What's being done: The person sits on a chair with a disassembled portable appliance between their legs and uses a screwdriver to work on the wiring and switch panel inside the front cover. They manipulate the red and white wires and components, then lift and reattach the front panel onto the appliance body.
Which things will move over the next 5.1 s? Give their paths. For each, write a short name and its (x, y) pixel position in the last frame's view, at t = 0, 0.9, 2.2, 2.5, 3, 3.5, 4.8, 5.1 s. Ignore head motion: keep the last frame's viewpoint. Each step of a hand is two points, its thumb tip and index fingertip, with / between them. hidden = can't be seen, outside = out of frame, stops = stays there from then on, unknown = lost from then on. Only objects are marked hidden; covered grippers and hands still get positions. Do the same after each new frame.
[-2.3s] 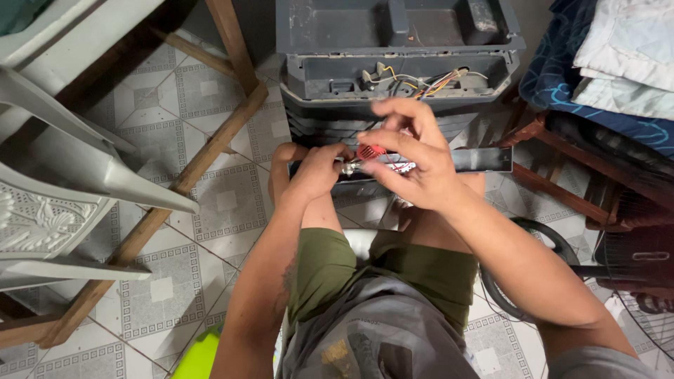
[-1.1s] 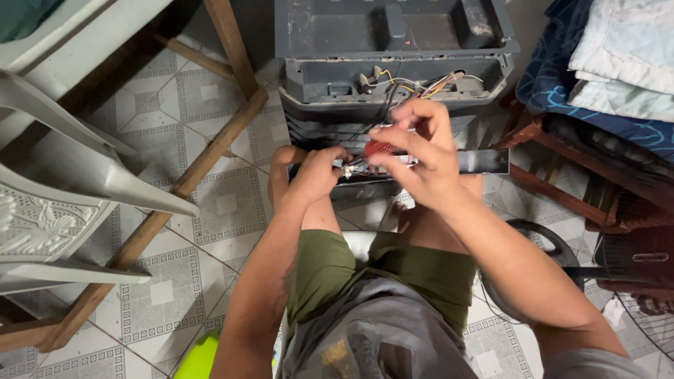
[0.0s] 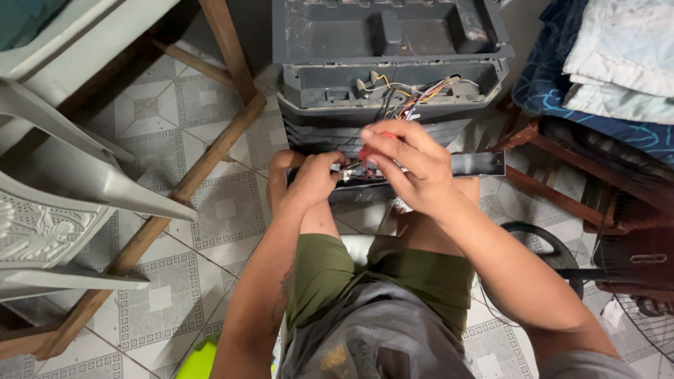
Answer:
red-handled screwdriver: (371, 151) (370, 147) (371, 147) (374, 154) (404, 148) (422, 141) (385, 161) (387, 157)
long gray switch panel with red wires: (392, 171) (384, 171) (383, 171) (394, 170) (391, 171) (389, 172) (368, 173) (370, 172)
left hand: (339, 175)/(346, 162) (340, 175)/(348, 161) (340, 170)/(347, 161) (339, 170)/(344, 162) (338, 167)/(346, 161) (339, 169)/(343, 163) (338, 162)/(340, 158) (338, 159)/(337, 155)
right hand: (368, 156)/(363, 133) (365, 153)/(365, 132) (370, 152)/(365, 131) (378, 159)/(373, 132) (408, 151)/(424, 125) (411, 157)/(398, 143) (396, 184)/(366, 170) (391, 176)/(375, 170)

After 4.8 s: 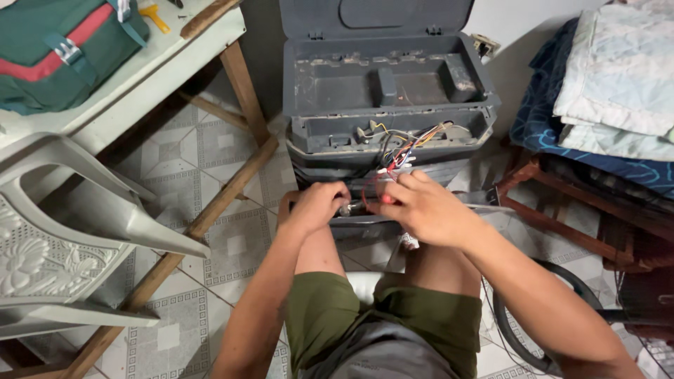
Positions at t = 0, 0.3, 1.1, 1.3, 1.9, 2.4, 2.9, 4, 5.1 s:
red-handled screwdriver: (388, 199) (391, 195) (410, 161) (415, 150) (417, 153) (419, 174) (421, 201) (405, 224) (345, 246)
long gray switch panel with red wires: (374, 211) (375, 210) (384, 212) (384, 212) (384, 212) (381, 213) (390, 212) (394, 210) (396, 208)
left hand: (345, 200)/(347, 196) (345, 197)/(344, 193) (345, 84)/(349, 86) (342, 83)/(342, 90) (331, 79)/(345, 64) (341, 207)/(344, 189) (342, 219)/(353, 206) (340, 222)/(352, 206) (344, 217)/(354, 206)
right hand: (399, 221)/(370, 208) (395, 213)/(380, 207) (360, 202)/(358, 194) (362, 187)/(366, 183) (367, 183)/(351, 176) (399, 186)/(367, 161) (421, 215)/(439, 188) (404, 240)/(423, 217) (335, 262)/(327, 254)

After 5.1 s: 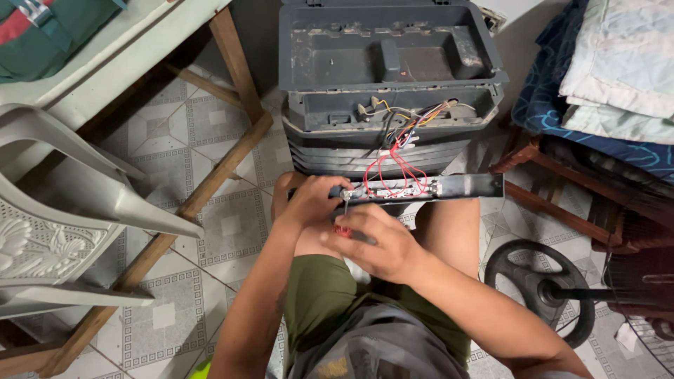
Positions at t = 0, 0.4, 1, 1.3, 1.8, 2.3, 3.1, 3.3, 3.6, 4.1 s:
red-handled screwdriver: (343, 228) (366, 214) (375, 219) (375, 222) (379, 217) (378, 212) (371, 210) (369, 219) (368, 212) (373, 215)
left hand: (340, 198)/(350, 187) (341, 197)/(352, 184) (341, 199)/(353, 185) (340, 195)/(353, 180) (343, 186)/(353, 173) (341, 184)/(352, 171) (336, 191)/(352, 177) (334, 191)/(351, 176) (338, 190)/(353, 175) (342, 191)/(353, 177)
right hand: (333, 245)/(325, 237) (365, 233)/(353, 220) (384, 236)/(371, 232) (367, 238)/(369, 234) (371, 235)/(382, 210) (366, 234)/(373, 218) (374, 220)/(366, 211) (356, 241)/(365, 230) (376, 226)/(372, 215) (382, 236)/(376, 222)

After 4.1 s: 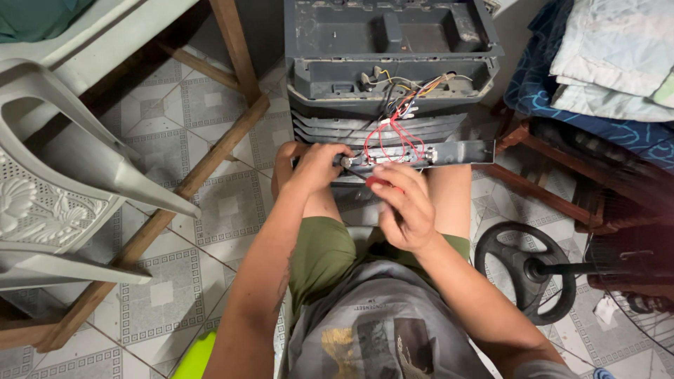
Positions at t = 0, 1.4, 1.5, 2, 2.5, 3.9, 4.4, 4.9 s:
red-handled screwdriver: (374, 182) (371, 183) (377, 186) (380, 186) (378, 183) (377, 181) (382, 176) (426, 164)
right hand: (383, 203)/(378, 188) (387, 198)/(382, 191) (369, 208)/(380, 192) (381, 204)/(384, 190) (373, 200)/(378, 182) (379, 192)/(387, 174) (387, 185)/(390, 172) (444, 164)/(457, 149)

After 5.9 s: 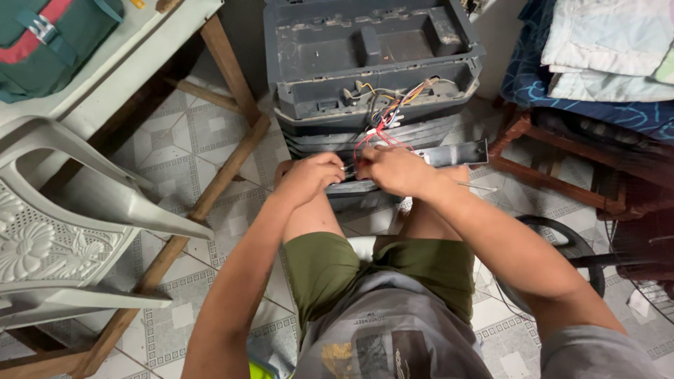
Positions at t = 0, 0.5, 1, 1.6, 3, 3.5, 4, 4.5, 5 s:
red-handled screwdriver: (463, 184) hidden hidden hidden (358, 148) (358, 150) (356, 151) (360, 153) (373, 129)
long gray switch panel with red wires: (392, 166) (401, 167) (405, 167) (389, 167) (390, 167) (390, 167) (386, 167) (387, 169) (376, 173)
left hand: (338, 181)/(343, 176) (331, 164)/(328, 160) (334, 165)/(331, 160) (332, 163)/(330, 158) (336, 165)/(336, 163) (334, 167)/(333, 164) (333, 167)/(332, 164) (330, 161)/(330, 157) (324, 74)/(322, 70)
right hand: (373, 176)/(360, 177) (353, 176)/(351, 168) (355, 170)/(352, 170) (358, 170)/(354, 168) (357, 168)/(355, 167) (355, 169)/(352, 166) (356, 167)/(352, 165) (370, 168)/(359, 169) (382, 147)/(365, 143)

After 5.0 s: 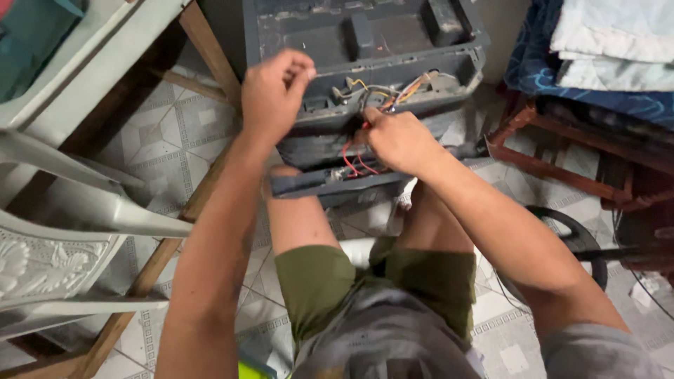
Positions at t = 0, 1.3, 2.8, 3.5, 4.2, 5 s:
red-handled screwdriver: (366, 125) (419, 102) (498, 185) (501, 185) (488, 179) (460, 146)
left hand: (311, 68)/(308, 64) (324, 82)/(325, 77) (396, 202)/(412, 185) (406, 198)/(419, 180) (408, 193)/(421, 175) (406, 193)/(419, 175)
right hand: (376, 145)/(358, 140) (410, 122)/(392, 106) (497, 197)/(537, 179) (495, 196)/(538, 180) (482, 189)/(513, 166) (460, 151)/(464, 114)

